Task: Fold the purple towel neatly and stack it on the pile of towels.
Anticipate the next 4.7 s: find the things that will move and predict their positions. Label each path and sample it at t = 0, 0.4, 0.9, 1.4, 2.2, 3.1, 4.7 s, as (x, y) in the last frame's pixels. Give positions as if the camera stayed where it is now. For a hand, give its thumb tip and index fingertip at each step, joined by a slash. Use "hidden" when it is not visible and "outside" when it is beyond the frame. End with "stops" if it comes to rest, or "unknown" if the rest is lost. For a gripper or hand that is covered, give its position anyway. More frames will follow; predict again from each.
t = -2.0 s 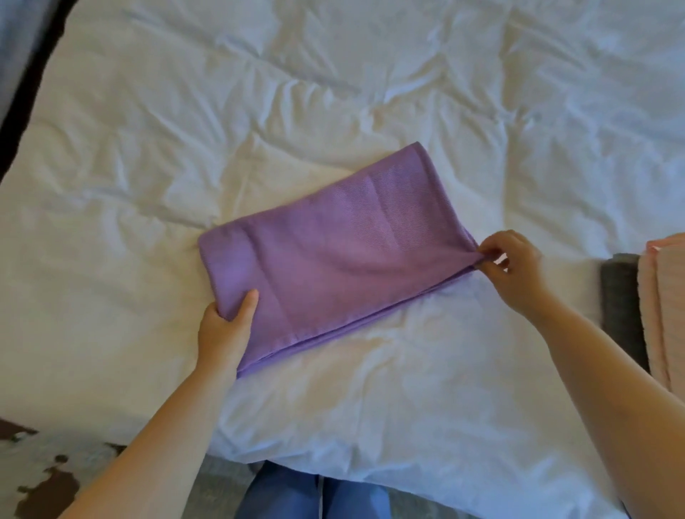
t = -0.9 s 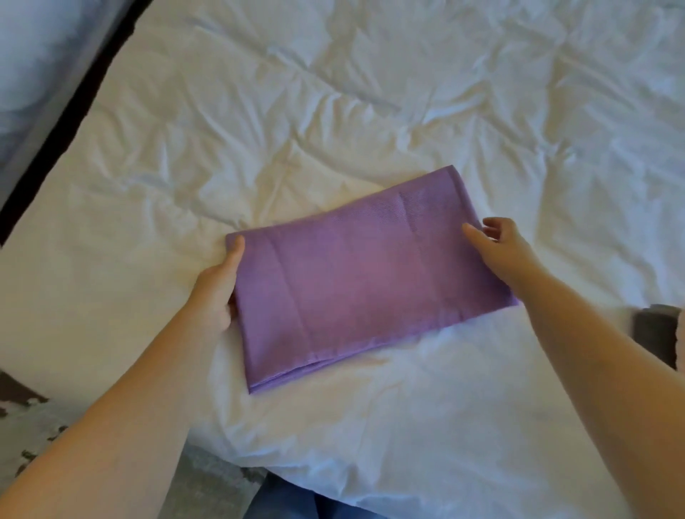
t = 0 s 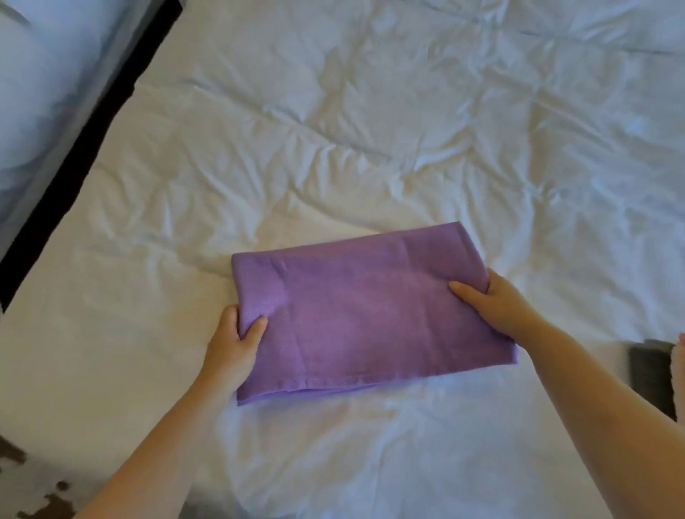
purple towel: (366, 310) (440, 327) outside outside outside outside outside
left hand: (262, 315)/(251, 318) (303, 247)/(297, 236) outside outside outside outside outside
right hand: (449, 283)/(455, 273) (613, 322)/(606, 325) outside outside outside outside outside

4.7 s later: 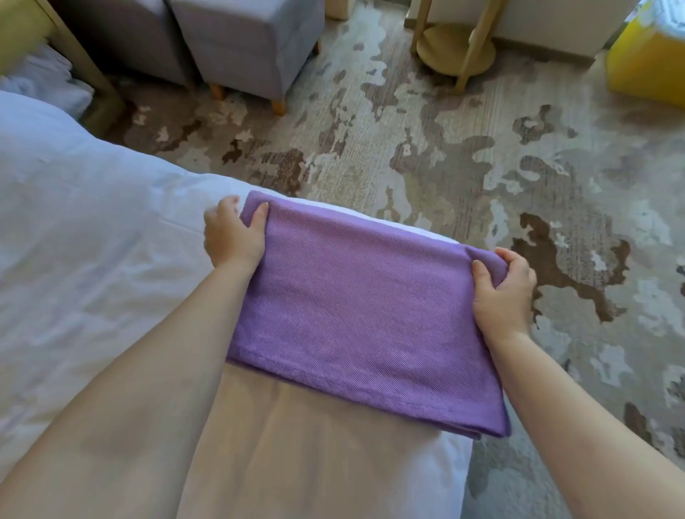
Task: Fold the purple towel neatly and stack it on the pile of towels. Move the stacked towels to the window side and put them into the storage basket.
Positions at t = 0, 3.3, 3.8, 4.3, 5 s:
purple towel: (366, 310) outside outside outside outside
left hand: (260, 202)/(238, 200) outside outside outside outside

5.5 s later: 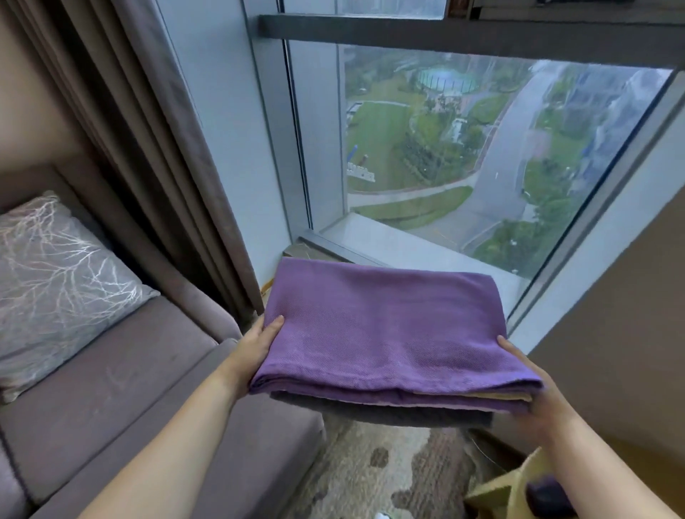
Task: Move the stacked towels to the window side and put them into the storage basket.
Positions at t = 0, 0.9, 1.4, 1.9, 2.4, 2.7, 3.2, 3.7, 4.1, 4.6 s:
purple towel: (387, 330) (375, 208) (372, 249) (362, 287) (358, 299) (361, 310) (361, 325) (359, 328) stops
stack of pink and gray towels: (380, 413) (353, 241) hidden hidden hidden hidden hidden hidden hidden hidden
left hand: (283, 316)/(288, 307) (324, 187)/(329, 185) (331, 234)/(335, 229) (326, 266)/(332, 262) (334, 290)/(330, 267) (342, 302)/(339, 280) (343, 318)/(341, 299) (338, 318)/(342, 298) (328, 332)/(346, 306) (335, 332)/(347, 305)
right hand: (495, 343)/(471, 348) (427, 225)/(418, 227) (418, 263)/(407, 268) (399, 302)/(398, 304) (391, 317)/(402, 307) (387, 325)/(398, 317) (386, 337)/(396, 332) (383, 341)/(396, 329) (366, 355)/(387, 327) (366, 348)/(388, 330)

